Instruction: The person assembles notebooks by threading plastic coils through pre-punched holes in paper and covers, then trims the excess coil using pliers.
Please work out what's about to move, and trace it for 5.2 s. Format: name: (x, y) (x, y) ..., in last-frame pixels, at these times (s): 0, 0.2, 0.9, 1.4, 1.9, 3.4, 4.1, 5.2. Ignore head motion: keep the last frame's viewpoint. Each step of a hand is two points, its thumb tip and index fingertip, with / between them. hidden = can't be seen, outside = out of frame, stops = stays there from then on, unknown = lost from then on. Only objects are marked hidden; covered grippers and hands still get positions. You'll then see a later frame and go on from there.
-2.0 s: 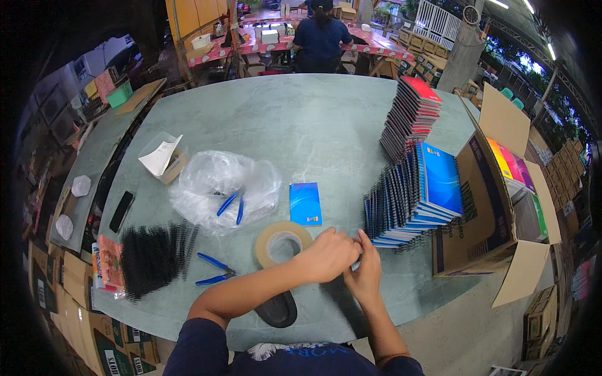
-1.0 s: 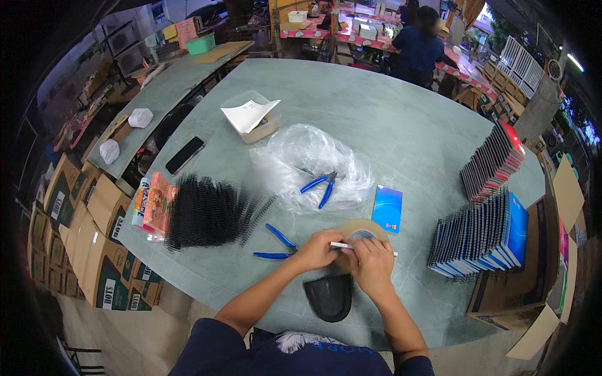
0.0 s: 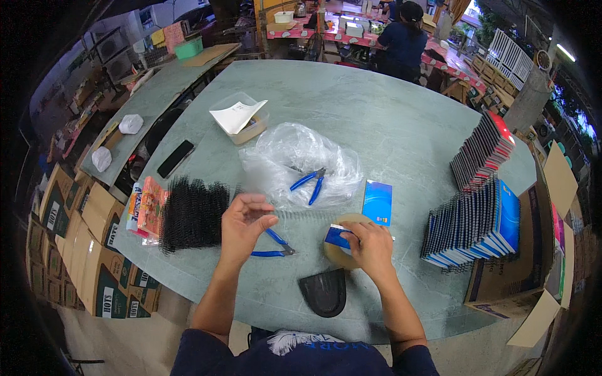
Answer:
small blue notebook: (357, 238) (357, 239) (358, 240) (359, 240) (361, 245) (352, 242) (347, 236) (344, 237)
black plastic spiral coil: (310, 214) (325, 210) (306, 226) (302, 229) (301, 223) (346, 234) (338, 228) (333, 229)
black rubber pad: (324, 292) (324, 292) (324, 292) (324, 292) (324, 292) (346, 244) (360, 270) (349, 304)
left hand: (272, 219)/(263, 201) (287, 218)/(281, 197) (313, 231)/(316, 228) (319, 231)/(317, 223) (327, 268)/(319, 252) (330, 250)/(348, 236) (348, 270)/(360, 258) (378, 255)/(384, 245)
right hand: (344, 236)/(343, 227) (343, 238)/(342, 229) (343, 236)/(340, 229) (341, 240)/(338, 230) (332, 238)/(335, 227) (360, 250)/(358, 240) (362, 250)/(360, 237) (364, 252)/(359, 247)

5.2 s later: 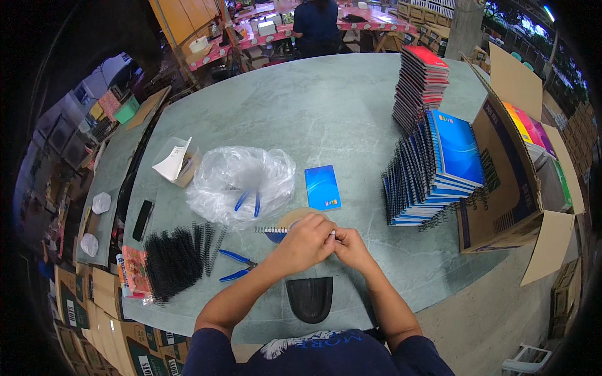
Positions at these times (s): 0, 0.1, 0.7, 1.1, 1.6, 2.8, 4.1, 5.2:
small blue notebook: (299, 234) (302, 233) (375, 191) (460, 142) (456, 145) stops
small blue notebook: (322, 187) (322, 187) (322, 187) (322, 187) (321, 188) (363, 237) (306, 232) (302, 229)
black plastic spiral coil: (288, 230) (291, 229) (368, 195) (437, 141) stops
left hand: (331, 241)/(333, 229) (332, 242)/(334, 230) (290, 222)/(280, 204) (303, 235)/(298, 225) (329, 205)/(326, 198) (380, 261)/(376, 255) (304, 241)/(295, 230) (216, 240)/(211, 231)
right hand: (324, 241)/(317, 238) (325, 241)/(319, 239) (402, 227)/(386, 202) (449, 175)/(449, 153) unknown

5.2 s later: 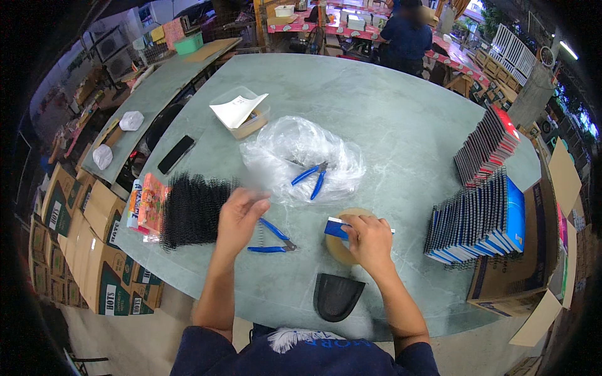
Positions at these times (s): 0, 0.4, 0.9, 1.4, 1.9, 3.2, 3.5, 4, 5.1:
black plastic spiral coil: (262, 196) (313, 223) (304, 221) (298, 219) (289, 214) (330, 221) (363, 237) (339, 231) (339, 227)
black rubber pad: (337, 296) (337, 296) (337, 296) (337, 296) (337, 296) (350, 254) (359, 243) (344, 303) (338, 301)
left hand: (269, 209)/(266, 197) (320, 230)/(318, 221) (313, 227)/(311, 216) (316, 225)/(310, 220) (323, 249)/(317, 230) (337, 244)/(348, 230) (347, 240)/(356, 226) (346, 292)/(352, 276) (374, 252)/(384, 239)
right hand: (347, 229)/(345, 220) (342, 227)/(339, 218) (339, 232)/(334, 225) (328, 233)/(329, 219) (326, 226)/(333, 219) (361, 245)/(360, 234) (362, 245)/(361, 231) (358, 247)/(357, 232) (368, 249)/(366, 242)

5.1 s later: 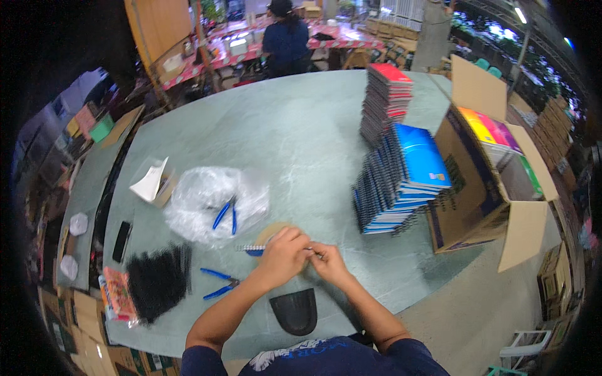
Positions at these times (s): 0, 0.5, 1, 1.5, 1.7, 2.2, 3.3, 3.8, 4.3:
small blue notebook: (279, 250) (350, 152) (424, 149) (430, 149) stops
black plastic spiral coil: (268, 247) (354, 149) (400, 143) (413, 150) stops
blue-handled pliers: (228, 212) (228, 212) (228, 212) (228, 212) (239, 212) (240, 215) (223, 186) (227, 235) (249, 259)
clear plastic bag: (217, 203) (217, 203) (217, 203) (217, 203) (217, 203) (228, 213) (238, 212) (259, 211) (240, 209)
roll of clear packing tape: (281, 245) (281, 245) (281, 245) (281, 245) (281, 245) (287, 248) (303, 267) stops
left hand: (305, 256)/(307, 241) (344, 172)/(348, 151) (435, 188)/(425, 139) (225, 195)/(223, 195) (232, 220)/(228, 217) (232, 223)/(229, 216) (233, 189)/(236, 185) (235, 236)/(242, 224) (256, 246)/(269, 232)
right hand: (305, 255)/(300, 249) (385, 237)/(381, 227) (468, 190)/(452, 174) (437, 200)/(427, 198) (425, 226)/(413, 229) (305, 245)/(306, 221) (253, 240)/(264, 238) (282, 212)/(287, 198) (277, 221)/(270, 207)

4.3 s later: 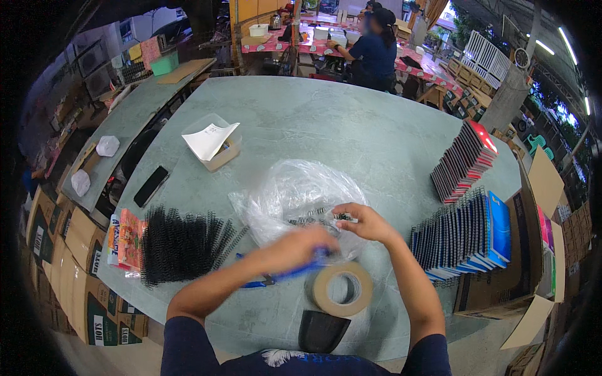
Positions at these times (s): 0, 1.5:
blue-handled pliers: (299, 266) (250, 206)
clear plastic bag: (301, 209) (317, 218)
roll of clear packing tape: (342, 289) (257, 200)
left hand: (310, 255)/(330, 247) (248, 203)/(249, 194)
right hand: (336, 235)/(331, 217) (306, 262)/(307, 249)

